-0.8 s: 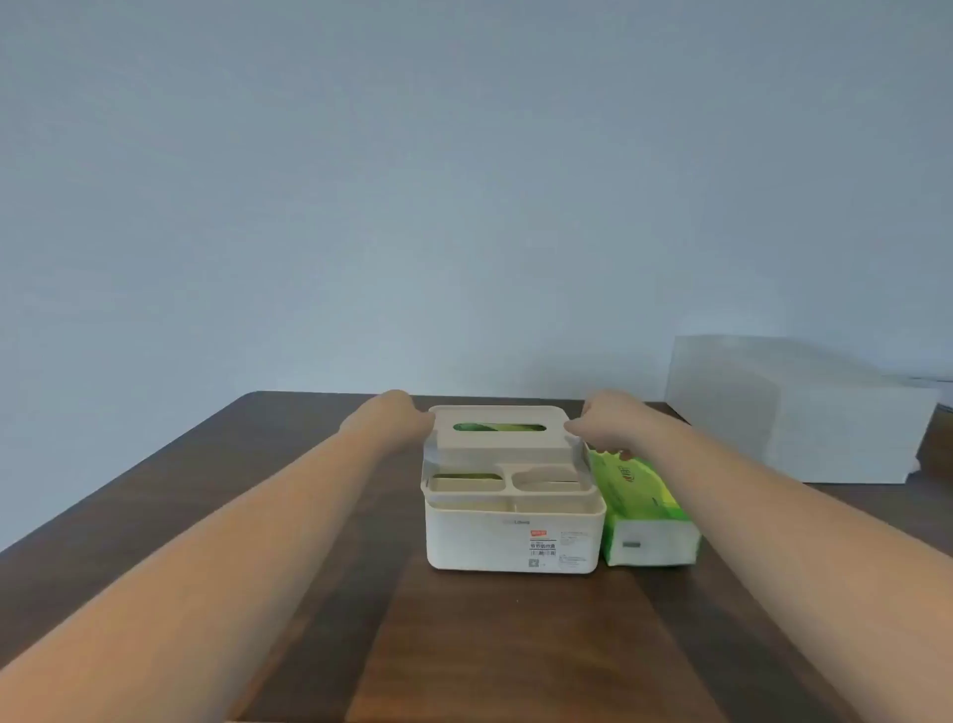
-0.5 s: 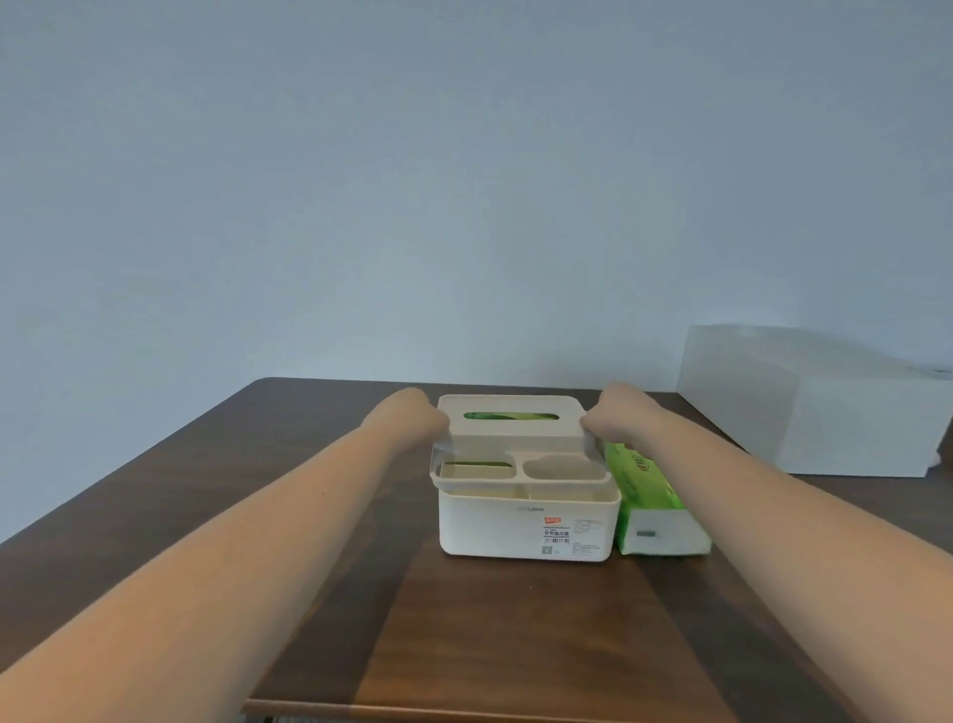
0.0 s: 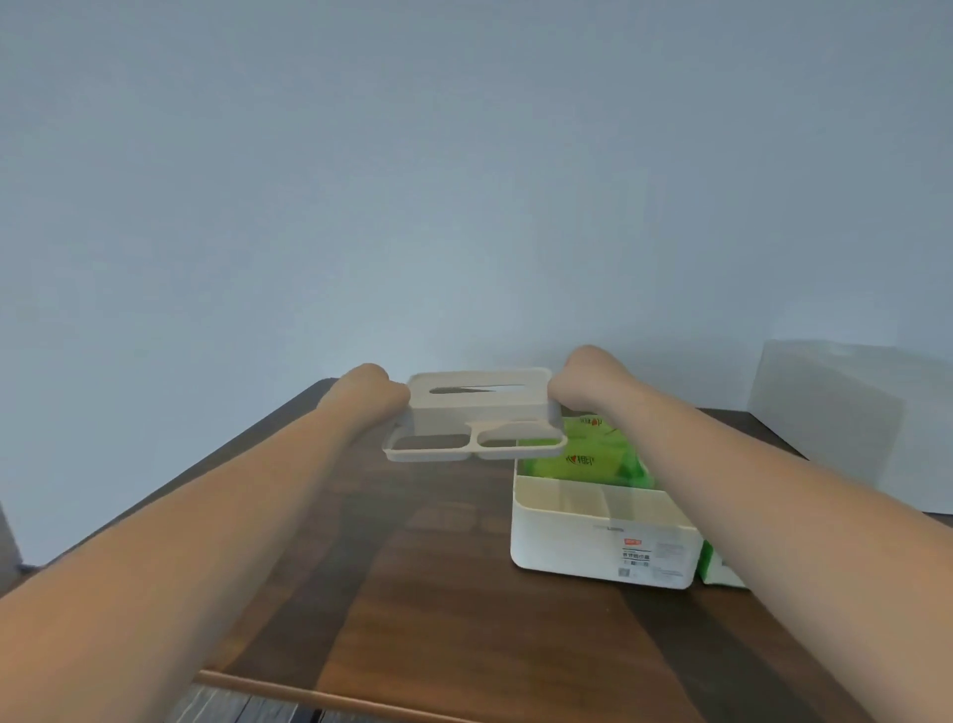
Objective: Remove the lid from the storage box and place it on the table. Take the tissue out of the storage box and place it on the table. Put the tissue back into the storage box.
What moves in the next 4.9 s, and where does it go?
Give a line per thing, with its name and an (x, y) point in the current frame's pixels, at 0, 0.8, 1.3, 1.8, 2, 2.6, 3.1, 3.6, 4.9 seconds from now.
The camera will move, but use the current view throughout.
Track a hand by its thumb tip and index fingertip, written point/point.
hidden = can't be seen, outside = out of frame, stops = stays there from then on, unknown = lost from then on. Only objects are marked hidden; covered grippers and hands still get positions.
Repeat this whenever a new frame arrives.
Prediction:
white slotted box lid: (478, 413) (379, 461) (383, 456) (420, 458) (420, 458) (420, 458) (420, 458) (420, 458) (402, 456)
flat green tissue pack: (584, 452) (584, 452) (584, 452) (584, 452) (584, 452) (598, 436) (560, 357) (524, 400) (522, 413)
full green tissue pack: (719, 566) (719, 566) (719, 566) (719, 566) (719, 566) (719, 566) (744, 512) (651, 379) (597, 442)
left hand: (382, 402)/(382, 403) (316, 458)/(320, 460) (337, 436)/(343, 436) (506, 405)/(495, 408) (555, 428)/(540, 407) (544, 420)/(548, 420) (507, 355)/(514, 355) (475, 395)/(487, 403) (367, 434)/(353, 427)
right hand: (563, 423)/(570, 405) (460, 470)/(465, 464) (472, 438)/(467, 457) (618, 392)/(605, 391) (671, 440)/(675, 441) (684, 487)/(717, 460) (694, 491)/(714, 444) (622, 393)/(613, 313) (480, 386)/(479, 364)

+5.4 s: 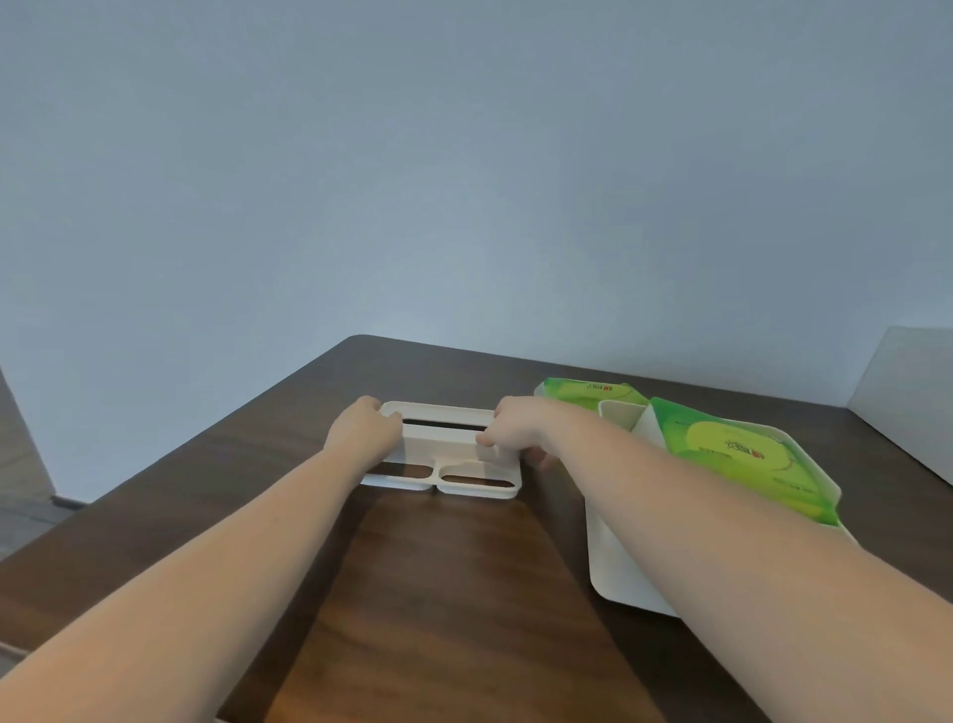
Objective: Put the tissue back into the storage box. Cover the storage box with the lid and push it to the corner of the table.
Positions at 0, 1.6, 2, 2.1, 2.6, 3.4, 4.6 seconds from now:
white slotted box lid: (442, 449) outside (949, 522) (901, 512) (879, 508) outside outside
white storage box: (685, 529) (685, 529) (685, 529) (685, 529) (685, 529) (694, 550) (824, 482)
full green tissue pack: (737, 461) (737, 461) (737, 461) (737, 461) (737, 461) (744, 461) (888, 405)
left hand: (387, 414)/(376, 412) (592, 422)/(602, 425) (598, 417)/(605, 396) unknown
right hand: (489, 436)/(501, 432) (821, 480)/(834, 482) (815, 472)/(825, 480) (809, 459)/(823, 461) (805, 454)/(793, 461) (815, 502)/(846, 547) outside

